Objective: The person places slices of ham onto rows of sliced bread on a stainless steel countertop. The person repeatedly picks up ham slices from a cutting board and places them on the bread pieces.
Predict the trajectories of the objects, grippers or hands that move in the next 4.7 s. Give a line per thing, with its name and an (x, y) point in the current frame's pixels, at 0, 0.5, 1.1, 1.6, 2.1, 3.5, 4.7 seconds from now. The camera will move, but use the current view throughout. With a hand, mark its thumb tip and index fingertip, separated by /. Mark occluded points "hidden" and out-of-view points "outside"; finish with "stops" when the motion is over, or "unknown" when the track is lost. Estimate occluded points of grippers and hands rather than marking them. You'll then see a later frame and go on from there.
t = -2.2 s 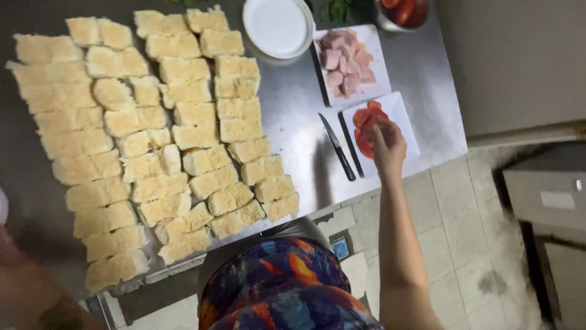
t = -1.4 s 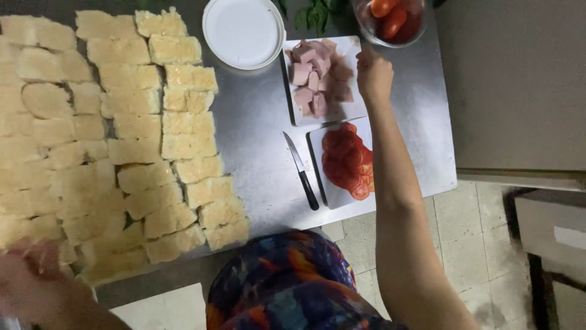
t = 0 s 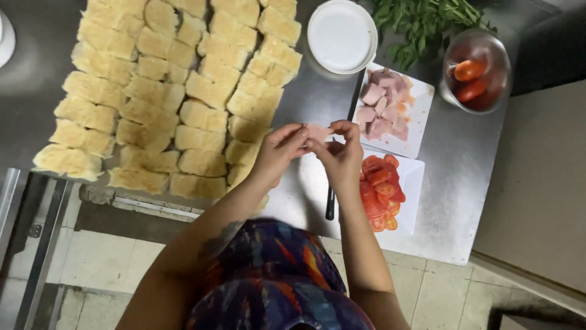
small stack of ham slices: (317, 134) (240, 139) (211, 106) (257, 97) (265, 89) (259, 63) hidden
pink ham slice: hidden (258, 134) (278, 77) stops
pink ham slice: hidden hidden hidden hidden (301, 70) (291, 60) (291, 60)
pink ham slice: hidden hidden hidden hidden hidden (305, 33) (292, 31)
left hand: (307, 130)/(309, 126) (232, 131)/(237, 127) (200, 107)/(201, 99) (254, 100)/(253, 92) (262, 94)/(259, 82) (256, 62)/(254, 51) outside
right hand: (310, 140)/(336, 127) (254, 138)/(250, 138) (276, 74)/(286, 72) (255, 109)/(257, 98) (307, 69)/(308, 68) (308, 26)/(307, 30) (435, 128)/(441, 126)

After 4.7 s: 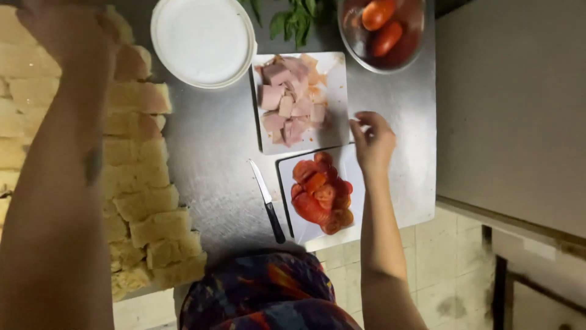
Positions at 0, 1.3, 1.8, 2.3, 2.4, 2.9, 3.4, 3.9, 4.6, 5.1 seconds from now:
small stack of ham slices: hidden (317, 77) (328, 100) (137, 269) (116, 283) outside outside (0, 311) (27, 327) (53, 324)
pink ham slice: hidden hidden hidden hidden hidden (169, 223) (150, 241) (168, 232) stops
pink ham slice: hidden hidden hidden hidden hidden hidden hidden (154, 214) (161, 202) (161, 202)
left hand: (105, 6)/(86, 6) (264, 135)/(261, 127) (249, 160)/(246, 149) (153, 234)/(161, 209) (135, 249)/(142, 223) (10, 297)/(14, 272) (58, 298)/(50, 279) (39, 283)/(32, 264) (67, 306)/(55, 306) (83, 292)/(78, 285)
right hand: (350, 121)/(355, 118) (318, 76)/(313, 59) (324, 102)/(333, 93) (166, 254)/(163, 243) (141, 261)/(138, 250) (133, 265)/(132, 265) (87, 289)/(100, 277) (138, 230)/(136, 232) (78, 283)/(86, 273) (174, 261)/(179, 256)

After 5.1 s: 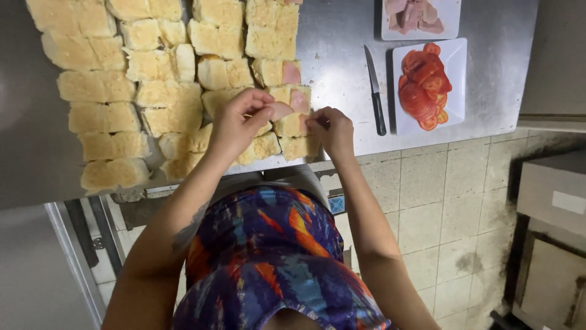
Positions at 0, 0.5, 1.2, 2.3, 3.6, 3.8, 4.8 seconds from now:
small stack of ham slices: (278, 110) (315, 140) (312, 147) stops
left hand: (271, 111)/(271, 101) (316, 145)/(320, 132) (318, 107)/(312, 89) (408, 31)/(403, 19) outside outside outside
right hand: (309, 123)/(314, 119) (313, 146)/(317, 140) (417, 61)/(424, 58) outside outside outside outside

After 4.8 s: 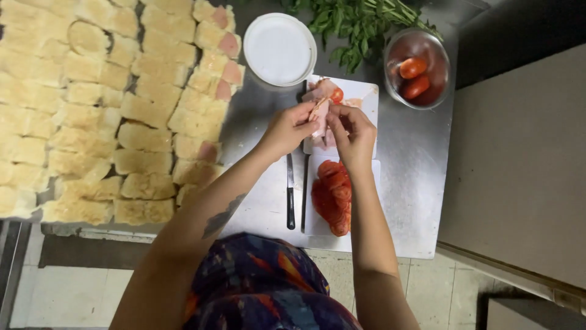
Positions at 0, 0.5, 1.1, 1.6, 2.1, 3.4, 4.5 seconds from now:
small stack of ham slices: (320, 114) (251, 128) (112, 144) (33, 146) (20, 166) (59, 173) (78, 175)
pink ham slice: hidden hidden hidden (80, 151) (152, 212) (127, 214) (127, 214)
left hand: (322, 125)/(322, 103) (252, 138)/(254, 117) (97, 151)/(102, 129) (34, 153)/(29, 142) (25, 180)/(15, 167) (52, 172)/(65, 164) (69, 174)/(81, 163)
right hand: (331, 115)/(331, 109) (281, 119)/(276, 124) (129, 144)/(138, 133) (81, 152)/(83, 151) (155, 214)/(161, 206) (83, 181)/(88, 172) (114, 198)/(119, 190)

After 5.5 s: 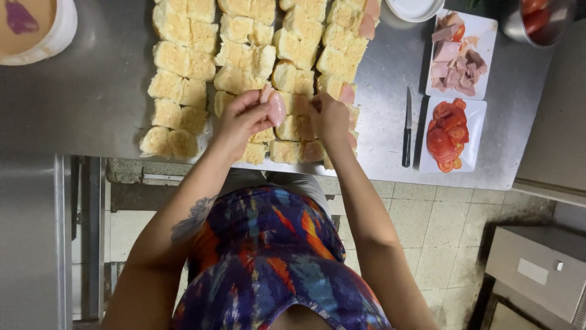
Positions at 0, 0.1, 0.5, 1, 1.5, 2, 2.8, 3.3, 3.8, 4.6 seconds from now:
small stack of ham slices: (274, 106) (274, 106) (278, 100) (277, 101) (253, 85) (270, 78) (264, 66) (261, 64) (251, 72) (349, 92)
pink ham slice: hidden hidden hidden hidden hidden hidden hidden (327, 42) (319, 33) (312, 30)
left hand: (271, 104)/(269, 95) (269, 105)/(270, 95) (282, 106)/(279, 93) (286, 107)/(280, 97) (257, 84)/(250, 80) (276, 79)/(271, 75) (259, 63)/(259, 63) (259, 62)/(255, 57) (250, 71)/(249, 62) (351, 91)/(346, 87)
right hand: (305, 103)/(313, 106) (304, 103)/(317, 103) (278, 117)/(290, 106) (280, 122)/(286, 109) (317, 81)/(312, 76) (276, 97)/(283, 77) (270, 75)/(278, 64) (329, 47)/(334, 48) (325, 31)/(329, 23) (476, 31)/(475, 26)

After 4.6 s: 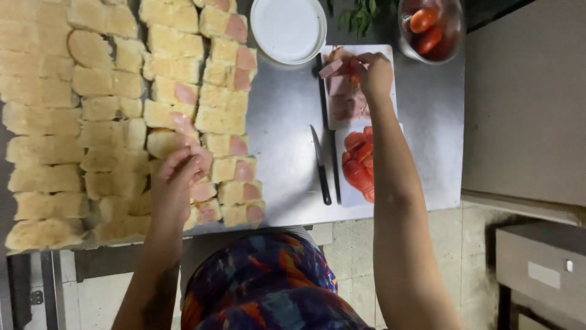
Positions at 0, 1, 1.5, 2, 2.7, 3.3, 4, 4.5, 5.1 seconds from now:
small stack of ham slices: (353, 66) (276, 130) (204, 152) (146, 150) (76, 158) (72, 165) (67, 153) (62, 134) (10, 178)
pink ham slice: hidden hidden hidden hidden hidden hidden (169, 49) (85, 54) hidden
left hand: (197, 158)/(196, 153) (265, 125)/(265, 117) (202, 150)/(196, 138) (134, 144)/(136, 129) (72, 157)/(64, 143) (67, 169)/(57, 154) (52, 155)/(55, 142) (52, 137)/(46, 128) (10, 176)/(11, 169)
right hand: (358, 64)/(357, 58) (285, 144)/(285, 140) (208, 154)/(215, 147) (151, 148)/(166, 147) (177, 63)/(181, 59) (185, 45)/(182, 44) (182, 67)/(179, 58) (69, 131)/(66, 116) (136, 35)/(114, 24)

